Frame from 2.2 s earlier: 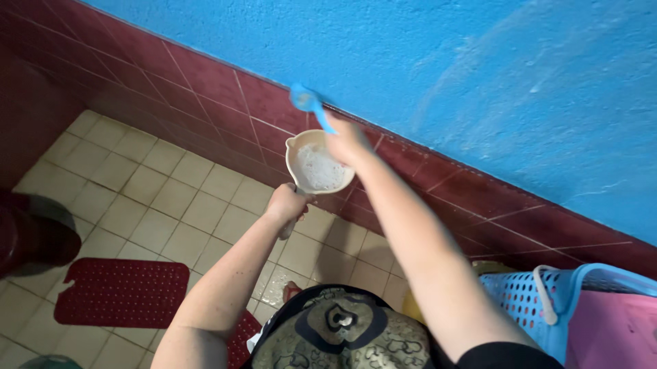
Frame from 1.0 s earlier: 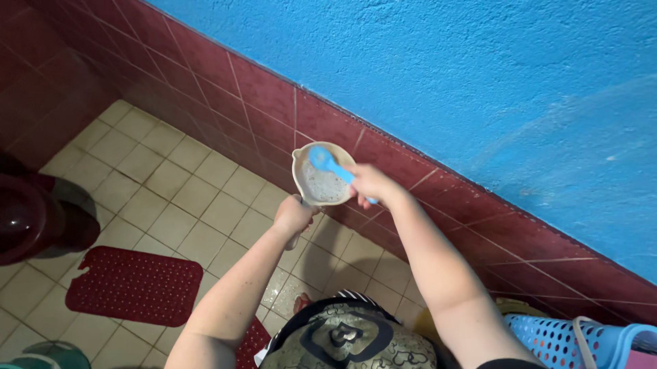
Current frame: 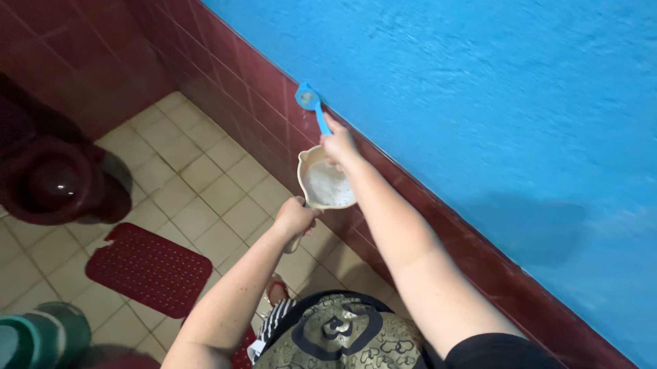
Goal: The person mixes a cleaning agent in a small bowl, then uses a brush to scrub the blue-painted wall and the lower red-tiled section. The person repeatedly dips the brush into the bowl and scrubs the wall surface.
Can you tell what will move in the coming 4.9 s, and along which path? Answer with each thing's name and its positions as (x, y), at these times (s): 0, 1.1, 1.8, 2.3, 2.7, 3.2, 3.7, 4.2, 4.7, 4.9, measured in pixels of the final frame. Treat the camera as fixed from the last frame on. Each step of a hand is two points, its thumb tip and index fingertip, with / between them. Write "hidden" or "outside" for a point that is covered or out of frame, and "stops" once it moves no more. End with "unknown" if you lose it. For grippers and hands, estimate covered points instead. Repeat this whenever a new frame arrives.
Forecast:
beige plastic dipper bowl: (326, 180) (277, 145) (279, 143) (311, 174) (368, 223) (402, 271) (419, 288) (415, 290) (421, 295) (424, 303)
blue scrub brush: (319, 115) (269, 72) (288, 91) (384, 172) (450, 237) (412, 288) (489, 271) (465, 271) (507, 323) (528, 316)
left hand: (321, 212)/(314, 213) (270, 173)/(268, 175) (268, 171)/(267, 174) (296, 203)/(293, 205) (347, 253)/(341, 253) (379, 302)/(370, 296) (394, 314)/(386, 310) (391, 317)/(384, 312) (396, 322)/(387, 317) (396, 328)/(387, 323)
right hand: (325, 141)/(325, 115) (272, 95)/(276, 73) (292, 118)/(298, 96) (388, 205)/(395, 181) (449, 274)/(458, 248) (430, 305)/(421, 284) (482, 312)/(494, 287) (471, 305)/(475, 280) (509, 352)/(517, 329) (521, 359)/(534, 338)

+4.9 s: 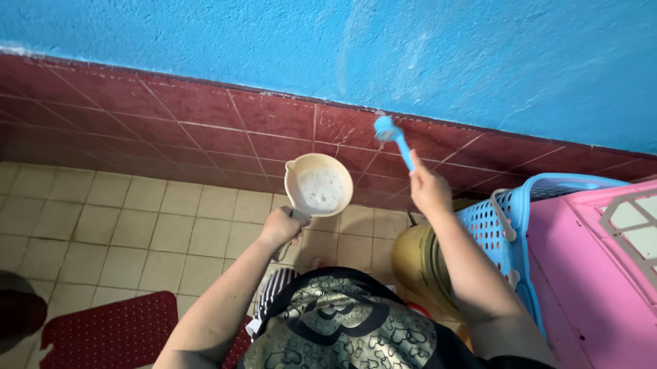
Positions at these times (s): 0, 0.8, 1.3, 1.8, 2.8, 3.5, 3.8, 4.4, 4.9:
beige plastic dipper bowl: (318, 187) (326, 199) (364, 196) (411, 197) (419, 192) (416, 194) (401, 193) (386, 192) (376, 199)
blue scrub brush: (399, 142) (463, 152) (499, 160) (491, 161) (542, 158) (487, 143) (441, 135) (473, 145) (378, 158)
left hand: (307, 220)/(302, 222) (308, 232)/(302, 234) (344, 229)/(337, 230) (392, 228)/(384, 228) (405, 225)/(396, 225) (403, 225)/(396, 225) (391, 225)/(382, 227) (380, 226)/(372, 228) (370, 231)/(363, 234)
right hand: (412, 177)/(411, 155) (456, 175)/(465, 161) (492, 180)/(501, 168) (494, 179)/(495, 169) (549, 178)/(557, 161) (499, 166)/(500, 147) (455, 163)/(453, 146) (490, 165)/(482, 150) (392, 178)/(388, 161)

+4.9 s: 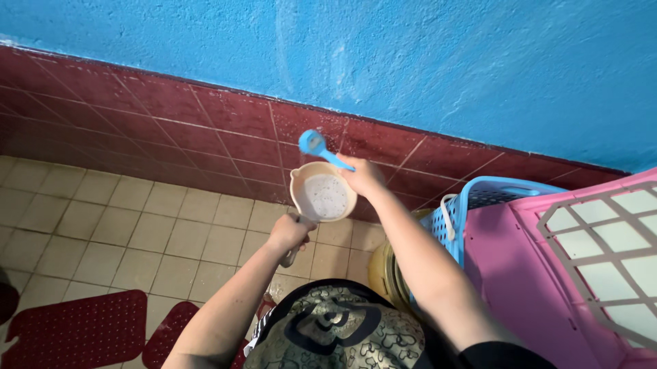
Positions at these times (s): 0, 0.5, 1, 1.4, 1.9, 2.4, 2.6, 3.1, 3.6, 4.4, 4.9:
beige plastic dipper bowl: (323, 193) (311, 190) (293, 183) (282, 186) (308, 187) (317, 217) (317, 215) (324, 213) (332, 210) (337, 209) (340, 213)
blue scrub brush: (328, 155) (331, 171) (315, 130) (287, 200) (354, 135) (343, 189) (365, 148) (347, 199) (386, 157) (411, 167) (391, 194)
left hand: (314, 222)/(309, 226) (299, 220)/(295, 222) (277, 212)/(271, 216) (263, 217)/(260, 219) (289, 210)/(284, 213) (304, 233)/(299, 235) (306, 230)/(303, 233) (312, 226)/(311, 227) (318, 224)/(317, 224) (315, 223)/(316, 220) (320, 226)/(320, 224)
right hand: (340, 173)/(338, 158) (344, 191)/(344, 171) (321, 155)/(325, 135) (295, 209)/(297, 193) (346, 167)/(356, 149) (339, 208)/(345, 195) (355, 175)/(361, 164) (343, 214)/(347, 203) (379, 169)/(386, 160) (405, 173)/(412, 164) (385, 206)/(392, 197)

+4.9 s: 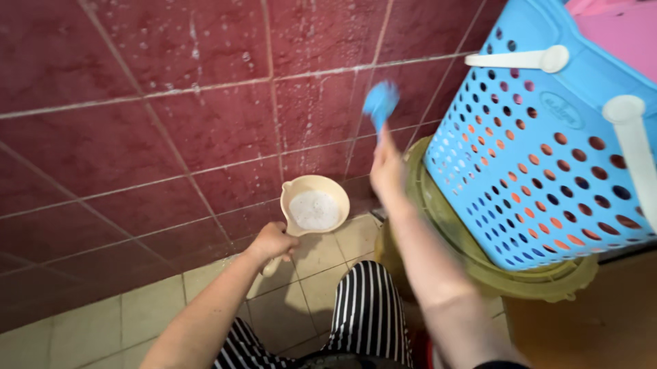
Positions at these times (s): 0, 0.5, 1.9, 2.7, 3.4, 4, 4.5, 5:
beige plastic dipper bowl: (314, 206) (343, 185) (340, 203) (326, 219) (335, 217) (330, 220) (315, 232) (316, 234)
blue scrub brush: (380, 118) (390, 104) (356, 141) (384, 118) (411, 113) (369, 160) (342, 175) (355, 178)
left hand: (296, 241)/(293, 239) (324, 221)/(319, 218) (325, 238)/(320, 237) (316, 252)/(312, 253) (324, 251)/(318, 251) (321, 254)/(316, 255) (312, 267)/(309, 267) (309, 268)/(305, 269)
right hand: (379, 143)/(384, 120) (389, 132)/(394, 110) (373, 164)/(370, 145) (375, 150)/(384, 130) (398, 132)/(409, 121) (360, 173)/(368, 161) (339, 193)/(342, 184) (352, 189)/(354, 184)

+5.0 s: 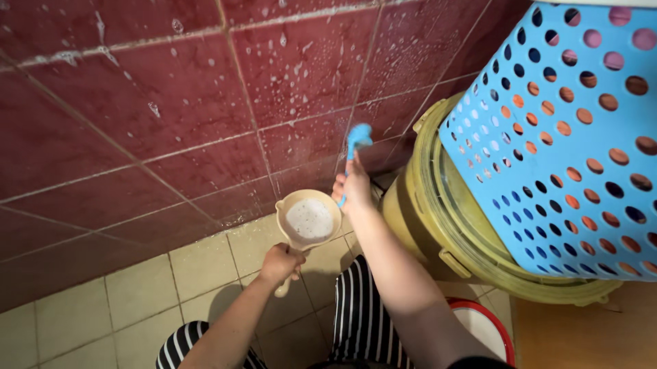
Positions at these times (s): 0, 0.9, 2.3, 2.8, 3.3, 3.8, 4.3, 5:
beige plastic dipper bowl: (308, 219) (313, 217) (299, 235) (300, 237) (293, 237) (276, 237) (253, 243) (242, 262)
blue scrub brush: (352, 152) (380, 145) (328, 195) (361, 178) (377, 176) (333, 195) (282, 219) (269, 201)
left hand: (302, 258)/(298, 258) (307, 257)/(302, 256) (295, 275)/(293, 274) (296, 274)/(293, 276) (289, 274)/(288, 271) (275, 270)/(271, 274) (261, 276)/(255, 283) (250, 302)/(248, 305)
right hand: (350, 166)/(352, 158) (375, 180)/(381, 165) (333, 203)/(330, 206) (359, 188)/(355, 188) (373, 178)/(371, 183) (340, 196)/(339, 202) (293, 217)/(295, 223) (281, 202)/(285, 211)

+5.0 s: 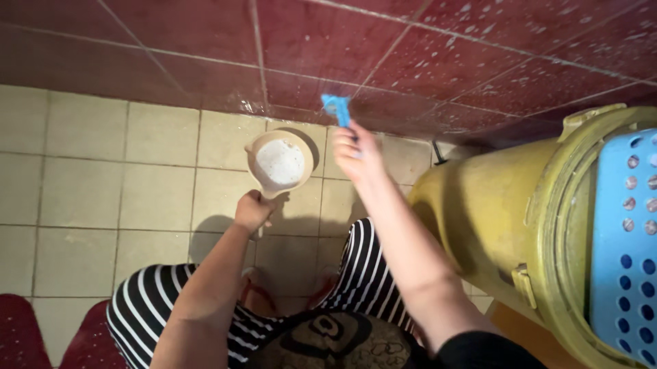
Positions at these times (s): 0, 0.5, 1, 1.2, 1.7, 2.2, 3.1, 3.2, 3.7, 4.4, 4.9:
beige plastic dipper bowl: (279, 163) (273, 165) (273, 166) (276, 166) (285, 168) (257, 167) (255, 185) (266, 190) (287, 169) (266, 177) (250, 177)
blue scrub brush: (342, 116) (347, 133) (374, 131) (379, 128) (397, 139) (374, 128) (305, 153) (287, 188) (372, 58) outside (303, 99)
left hand: (273, 205)/(267, 206) (268, 208)/(264, 209) (270, 212)/(264, 213) (271, 211)/(265, 212) (277, 213)/(270, 216) (260, 220)/(253, 219) (257, 230)/(251, 231) (264, 233)/(259, 232) (275, 219)/(267, 216) (258, 220)/(256, 218) (248, 220)/(246, 217)
right hand: (353, 124)/(354, 136) (354, 127)/(354, 132) (382, 130)/(381, 134) (391, 129)/(389, 133) (407, 132)/(408, 139) (385, 126)/(385, 130) (325, 168)/(318, 160) (313, 192)/(304, 182) (387, 128)/(403, 71) (359, 61)/outside (307, 130)/(300, 105)

